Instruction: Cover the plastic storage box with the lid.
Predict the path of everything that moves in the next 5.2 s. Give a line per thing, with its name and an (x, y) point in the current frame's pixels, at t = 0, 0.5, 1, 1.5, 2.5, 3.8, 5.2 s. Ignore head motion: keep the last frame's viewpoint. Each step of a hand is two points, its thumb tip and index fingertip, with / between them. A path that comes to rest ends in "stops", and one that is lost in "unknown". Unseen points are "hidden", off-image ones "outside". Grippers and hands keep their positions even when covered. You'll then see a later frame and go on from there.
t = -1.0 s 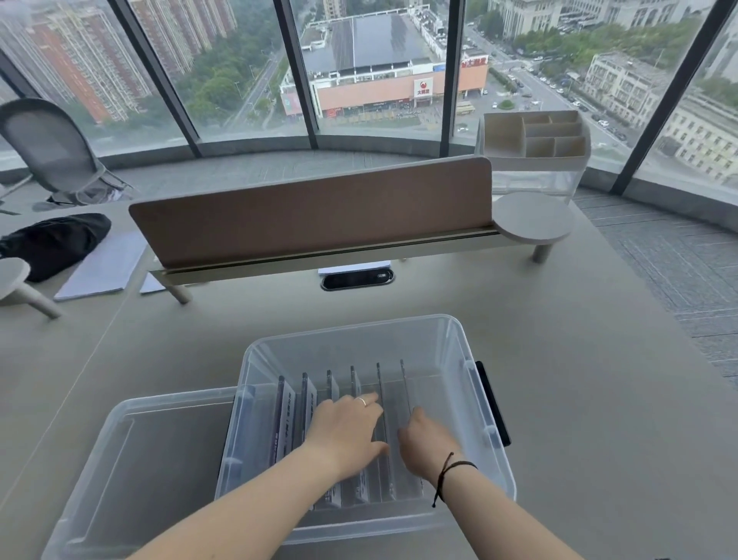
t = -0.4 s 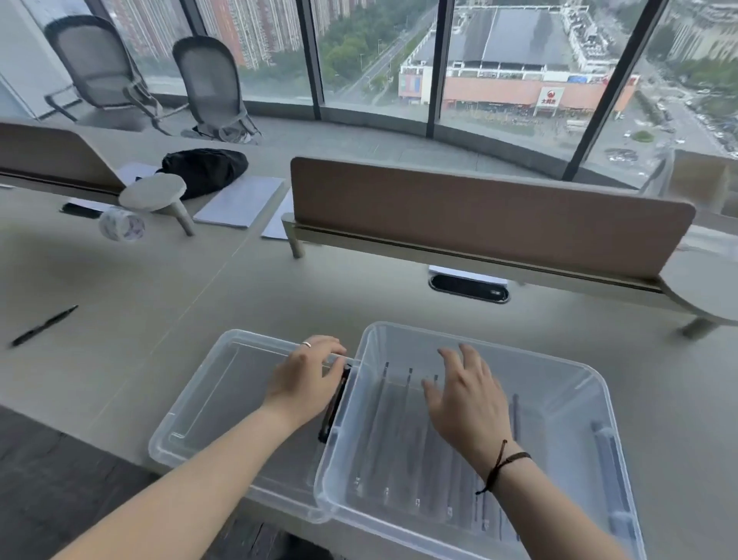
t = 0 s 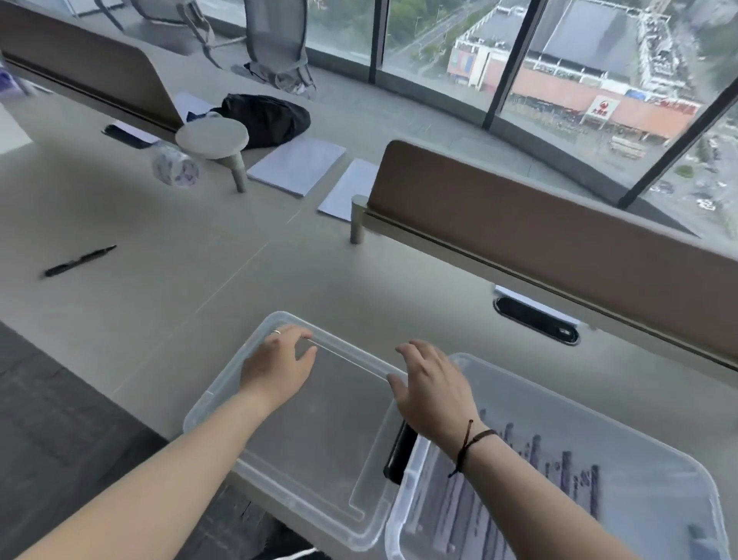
clear plastic box lid: (314, 427) (302, 417) (299, 403) (293, 359) (470, 425) (572, 539) (567, 526)
left hand: (312, 348)/(312, 339) (241, 360)/(231, 360) (233, 343)/(223, 349) (208, 310)/(201, 322) (366, 324)/(347, 351) (451, 413)/(425, 442) (448, 404)/(425, 411)
right hand: (391, 373)/(398, 350) (347, 342)/(355, 341) (360, 345)/(364, 352) (382, 329)/(395, 330) (611, 404)/(618, 442) (735, 533)/outside (707, 536)/(708, 557)

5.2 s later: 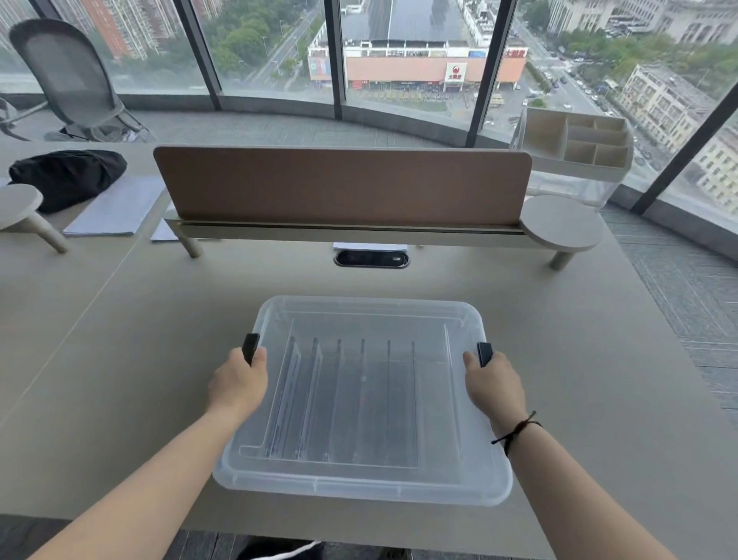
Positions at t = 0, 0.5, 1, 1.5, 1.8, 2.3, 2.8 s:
clear plastic box lid: (366, 396) (360, 384) (356, 375) stops
left hand: (258, 349)/(249, 365) (262, 340)/(237, 343) (349, 354)/(345, 318) (352, 354)/(346, 318) (351, 355)/(346, 320) (336, 363)/(336, 324) (338, 355)/(334, 317)
right hand: (470, 355)/(480, 370) (462, 337)/(475, 347) (355, 354)/(367, 318) (356, 350)/(364, 314) (357, 346)/(358, 315) (383, 361)/(379, 331) (380, 359)/(380, 325)

